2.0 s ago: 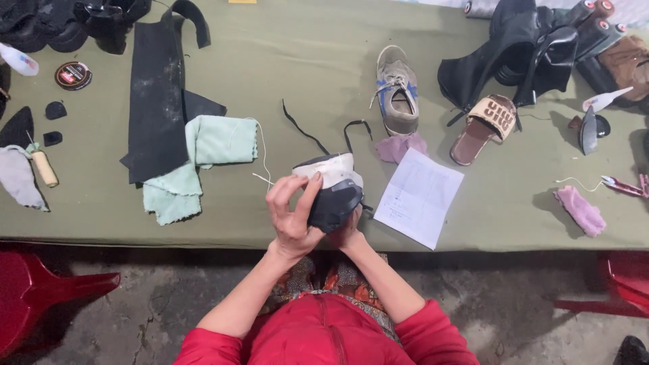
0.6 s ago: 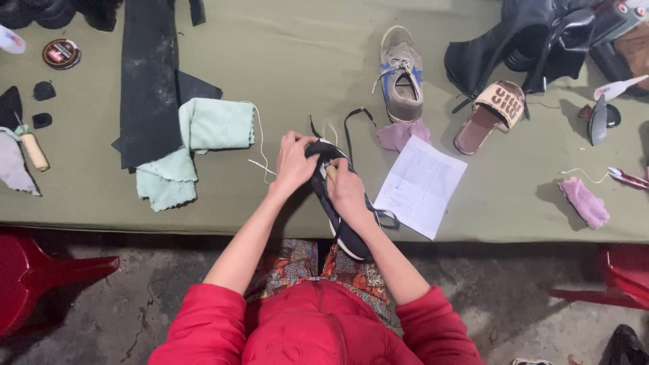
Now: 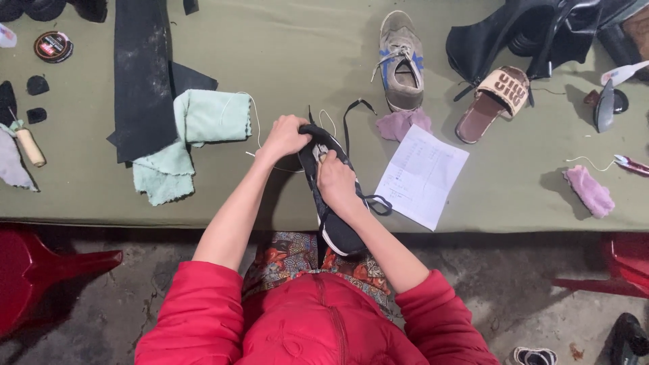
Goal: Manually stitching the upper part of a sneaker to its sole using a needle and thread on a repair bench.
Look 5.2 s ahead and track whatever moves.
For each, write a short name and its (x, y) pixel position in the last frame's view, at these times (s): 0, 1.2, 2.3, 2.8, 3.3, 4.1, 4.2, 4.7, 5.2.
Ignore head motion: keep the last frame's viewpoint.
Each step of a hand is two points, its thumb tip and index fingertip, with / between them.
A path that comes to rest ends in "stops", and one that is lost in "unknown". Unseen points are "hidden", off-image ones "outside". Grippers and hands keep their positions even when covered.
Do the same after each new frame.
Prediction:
black sneaker with white sole: (334, 193) (328, 193) (337, 187) (345, 186) (347, 184) (346, 189) (346, 186) (344, 186) (340, 175)
left hand: (308, 136)/(311, 132) (310, 135)/(313, 135) (312, 133)/(314, 131) (312, 133)/(317, 132) (312, 133)/(317, 125) (309, 136)/(314, 126) (308, 135)/(312, 125) (312, 156)/(316, 134) (330, 188)/(316, 170)
right hand: (320, 163)/(329, 162) (324, 167)/(326, 164) (321, 155)/(329, 156) (325, 160)/(331, 154) (321, 155)/(331, 152) (321, 152)/(330, 151) (317, 147)/(319, 156) (323, 159)/(326, 166) (320, 180)/(323, 192)

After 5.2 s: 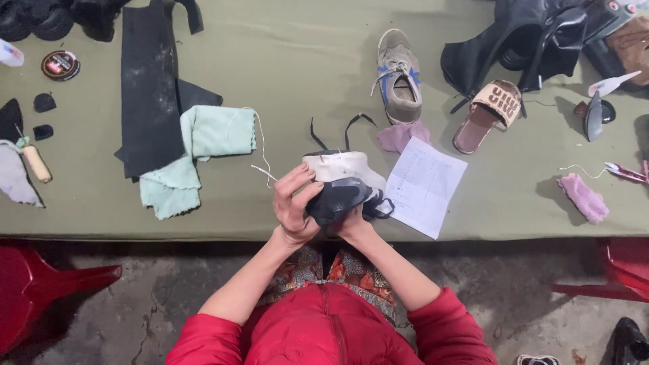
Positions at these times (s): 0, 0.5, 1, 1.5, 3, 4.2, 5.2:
black sneaker with white sole: (343, 188) (341, 183) (341, 170) (333, 159) (355, 185) (340, 197) (341, 192)
wooden-handled stitching awl: hidden hidden hidden hidden (335, 157) (325, 166) (334, 166)
left hand: (335, 201)/(321, 183) (326, 183)/(321, 167) (323, 160)/(316, 149) (303, 136)/(300, 130) (326, 150)/(319, 133) (313, 146)/(310, 139) (312, 140)/(311, 132)
right hand: (322, 192)/(325, 204) (327, 189)/(325, 209) (328, 175)/(327, 202) (317, 162)/(321, 185) (334, 164)/(336, 151) (327, 172)/(332, 163) (332, 174)/(336, 162)

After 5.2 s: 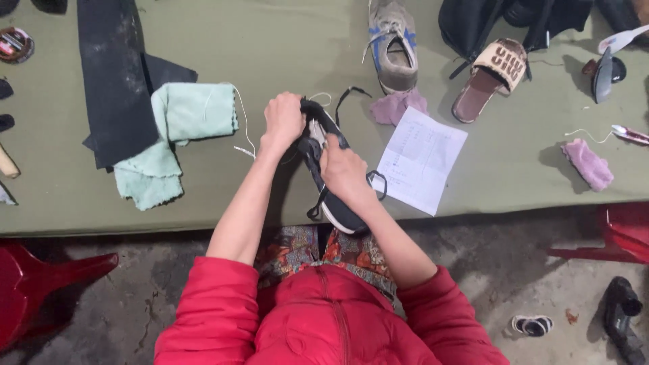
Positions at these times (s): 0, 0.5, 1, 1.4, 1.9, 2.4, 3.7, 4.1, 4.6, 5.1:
wooden-handled stitching awl: (324, 144) (320, 136) (320, 130) (320, 128) (317, 123) (315, 122) (316, 124) (314, 120) (315, 124) (323, 127)
right hand: (324, 152)/(327, 140) (321, 147)/(323, 136) (321, 140)/(322, 131) (320, 134)/(322, 127) (318, 130)/(319, 126) (316, 131)/(319, 127) (317, 125)/(317, 123) (316, 122)/(314, 123) (316, 129)/(315, 122) (309, 130)/(313, 126)

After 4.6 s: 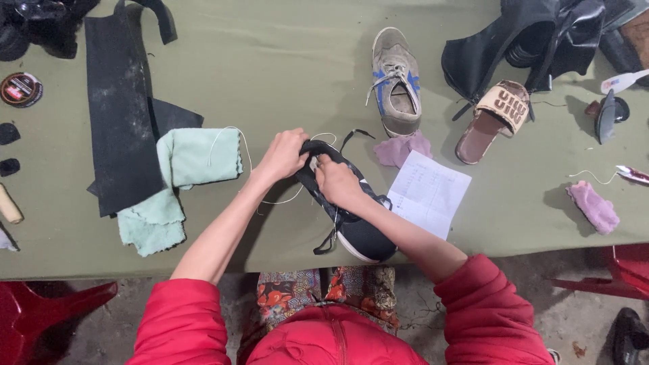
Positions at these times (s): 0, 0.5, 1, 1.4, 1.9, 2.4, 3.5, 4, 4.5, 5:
black sneaker with white sole: (345, 202) (343, 200) (334, 213) (337, 227) (333, 223) (332, 223) (339, 217) (332, 212) (328, 214) (334, 218)
wooden-handled stitching awl: (317, 164) (326, 168) hidden hidden hidden hidden (315, 196) (314, 181) (322, 182) hidden
left hand: (305, 154)/(305, 147) (302, 159)/(302, 149) (309, 227)/(308, 214) (319, 241)/(314, 223) (309, 244)/(308, 215) (310, 241)/(307, 211) (296, 184)/(300, 164) (300, 163)/(304, 151) (299, 160)/(303, 151) (306, 170)/(306, 159)
right hand: (318, 170)/(318, 161) (312, 171)/(316, 166) (318, 216)/(324, 215) (325, 226)/(328, 223) (322, 227)/(322, 219) (321, 222)/(322, 216) (312, 201)/(313, 184) (316, 191)/(314, 172) (319, 193)/(317, 173) (318, 193)/(318, 177)

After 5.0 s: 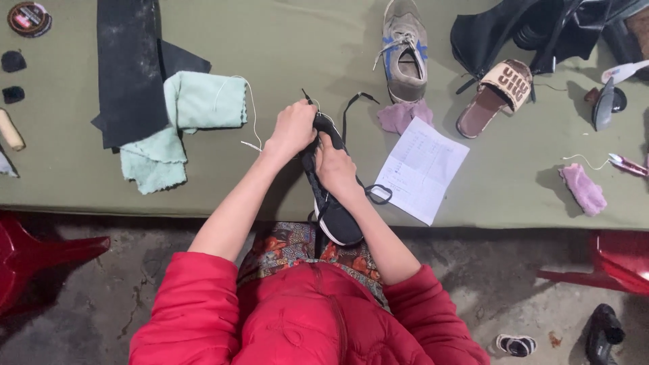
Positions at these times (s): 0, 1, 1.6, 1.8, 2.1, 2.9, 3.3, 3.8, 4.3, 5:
black sneaker with white sole: (333, 180) (326, 181) (329, 179) (329, 175) (327, 172) (334, 167) (334, 170) (334, 171) (334, 172) (323, 172)
wooden-handled stitching awl: hidden hidden (320, 148) (322, 143) (319, 150) (322, 141) hidden hidden hidden (316, 132)
left hand: (309, 130)/(310, 119) (302, 125)/(309, 122) (305, 123)/(308, 115) (306, 120)/(307, 112) (304, 120)/(301, 110) (300, 112)/(301, 108) (304, 116)/(300, 109) (305, 115)/(303, 111) (306, 115)/(306, 110) (309, 114)/(304, 105)

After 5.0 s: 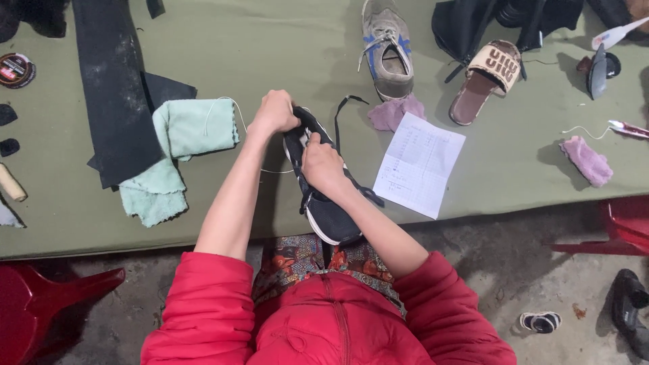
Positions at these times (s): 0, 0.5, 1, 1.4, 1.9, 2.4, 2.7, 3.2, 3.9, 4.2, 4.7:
black sneaker with white sole: (321, 178) (332, 173) (333, 173) (334, 172) (334, 168) (331, 171) (330, 173) (320, 185) (322, 160) (339, 175) (352, 191)
left hand: (299, 124)/(293, 115) (302, 122)/(297, 117) (303, 122)/(298, 115) (305, 122)/(295, 116) (303, 123)/(296, 115) (302, 123)/(297, 116) (298, 127)/(294, 117) (306, 212)/(300, 188) (317, 171)/(296, 144) (336, 174)/(322, 152) (332, 182)/(318, 161)
right hand: (308, 149)/(313, 143) (310, 141)/(317, 139) (308, 141)/(317, 137) (308, 138)/(317, 139) (308, 148)/(315, 137) (304, 134)/(306, 148) (305, 142)/(317, 133) (303, 179)/(306, 196) (309, 176)/(310, 184) (337, 189)/(330, 201) (336, 187)/(347, 216)

